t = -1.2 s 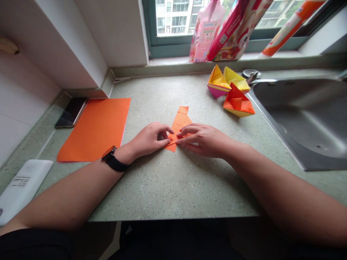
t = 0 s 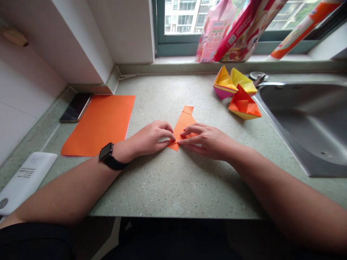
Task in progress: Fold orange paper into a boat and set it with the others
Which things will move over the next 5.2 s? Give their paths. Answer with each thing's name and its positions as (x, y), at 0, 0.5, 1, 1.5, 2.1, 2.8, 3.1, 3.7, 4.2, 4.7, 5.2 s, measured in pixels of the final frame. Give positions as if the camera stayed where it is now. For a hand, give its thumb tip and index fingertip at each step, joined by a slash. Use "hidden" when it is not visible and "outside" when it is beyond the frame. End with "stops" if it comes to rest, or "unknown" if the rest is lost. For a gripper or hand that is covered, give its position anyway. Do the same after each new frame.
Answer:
left hand: (171, 142)/(176, 144) (162, 140)/(173, 147) (161, 138)/(173, 146) (162, 139)/(173, 146) (161, 138)/(172, 147) (162, 138)/(173, 145) (168, 140)/(172, 145) (173, 139)/(174, 138) stops
right hand: (185, 146)/(178, 146) (185, 146)/(178, 146) (183, 147)/(176, 148) (177, 149)/(169, 149) (176, 150)/(168, 149) (176, 153)/(168, 151) (185, 138)/(180, 140) (184, 142)/(179, 143) (184, 144)/(178, 145) (178, 149)/(170, 149) (176, 152)/(167, 150)

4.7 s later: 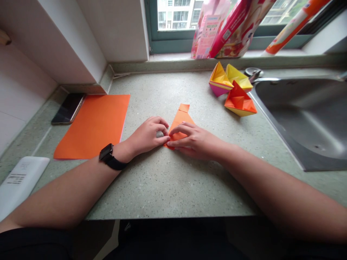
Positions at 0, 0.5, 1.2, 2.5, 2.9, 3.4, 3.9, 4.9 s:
left hand: (169, 137)/(167, 140) (169, 137)/(167, 140) (169, 138)/(170, 136) (165, 150)/(174, 147) (159, 152)/(160, 156) (172, 149)/(171, 145) (172, 151)/(173, 143) (158, 117)/(153, 105)
right hand: (175, 149)/(167, 148) (172, 151)/(163, 150) (179, 144)/(172, 145) (182, 138)/(178, 143) (182, 138)/(177, 142) (197, 113)/(191, 106) (198, 112)/(194, 106) (214, 98)/(211, 101)

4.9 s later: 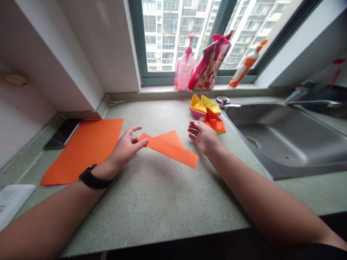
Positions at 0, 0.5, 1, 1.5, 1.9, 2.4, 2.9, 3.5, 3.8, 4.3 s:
partly folded orange paper: (170, 146) (167, 152) (164, 148) (165, 144) (166, 143) (168, 142) stops
left hand: (148, 139)/(143, 129) (164, 174)/(172, 172) (164, 171)/(169, 161) (160, 167)/(160, 161) (160, 164)/(162, 164) (155, 160)/(164, 152) (157, 162)/(165, 152) (159, 162)/(165, 155) (152, 156)/(160, 153) (149, 158)/(161, 165)
right hand: (193, 122)/(191, 124) (183, 147)/(168, 148) (177, 148)/(167, 146) (175, 146)/(174, 149) (175, 146)/(177, 150) (168, 156)/(165, 151) (168, 160)/(166, 162) (166, 159)/(167, 162) (164, 158)/(167, 161) (163, 158)/(166, 159)

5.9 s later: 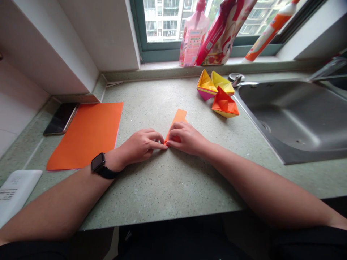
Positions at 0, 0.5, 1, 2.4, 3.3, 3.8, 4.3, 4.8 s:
left hand: (154, 145)/(168, 150) (154, 145)/(167, 151) (154, 145)/(168, 151) (156, 146)/(169, 151) (163, 152)/(175, 146) (159, 149)/(168, 150) (161, 148)/(169, 150) (159, 148)/(164, 155)
right hand: (166, 143)/(171, 144) (166, 143)/(170, 144) (176, 142)/(171, 146) (180, 143)/(171, 147) (182, 139)/(175, 145) (181, 143)/(174, 148) stops

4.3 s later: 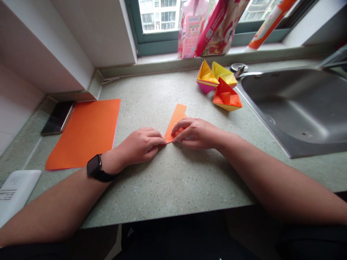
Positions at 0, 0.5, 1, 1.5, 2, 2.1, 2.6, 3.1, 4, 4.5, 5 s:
partly folded orange paper: (176, 122) (175, 122) (175, 123) (174, 122) (174, 122) (174, 122) (174, 123) (175, 126) (159, 129) (167, 129) (158, 130)
left hand: (160, 145)/(168, 147) (158, 145)/(164, 151) (154, 144)/(161, 151) (153, 144)/(160, 149) (156, 146)/(171, 147) (158, 147)/(172, 145) (158, 149)/(167, 151) (155, 149)/(159, 154) (145, 130)/(145, 126) (163, 144)/(163, 136) (165, 148)/(167, 139)
right hand: (181, 140)/(173, 145) (181, 141)/(172, 145) (174, 149)/(164, 150) (172, 147)/(167, 149) (179, 137)/(177, 140) (179, 135)/(177, 139) (179, 135)/(176, 138) (186, 125)/(176, 125) (174, 143)/(166, 138) (188, 121)/(178, 121) (180, 137)/(164, 135)

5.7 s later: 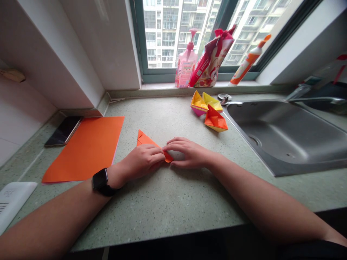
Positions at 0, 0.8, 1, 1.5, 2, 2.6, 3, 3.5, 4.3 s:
left hand: (164, 160)/(164, 163) (162, 157)/(162, 156) (163, 159)/(164, 156) (162, 157)/(164, 158) (160, 158)/(165, 158) (164, 163)/(173, 161) (164, 163)/(174, 160) (165, 166)/(174, 160) (168, 172)/(175, 159)
right hand: (171, 163)/(162, 154) (171, 153)/(171, 156) (171, 154)/(171, 156) (171, 155)/(172, 158) (172, 155)/(173, 157) (173, 155)/(174, 156) stops

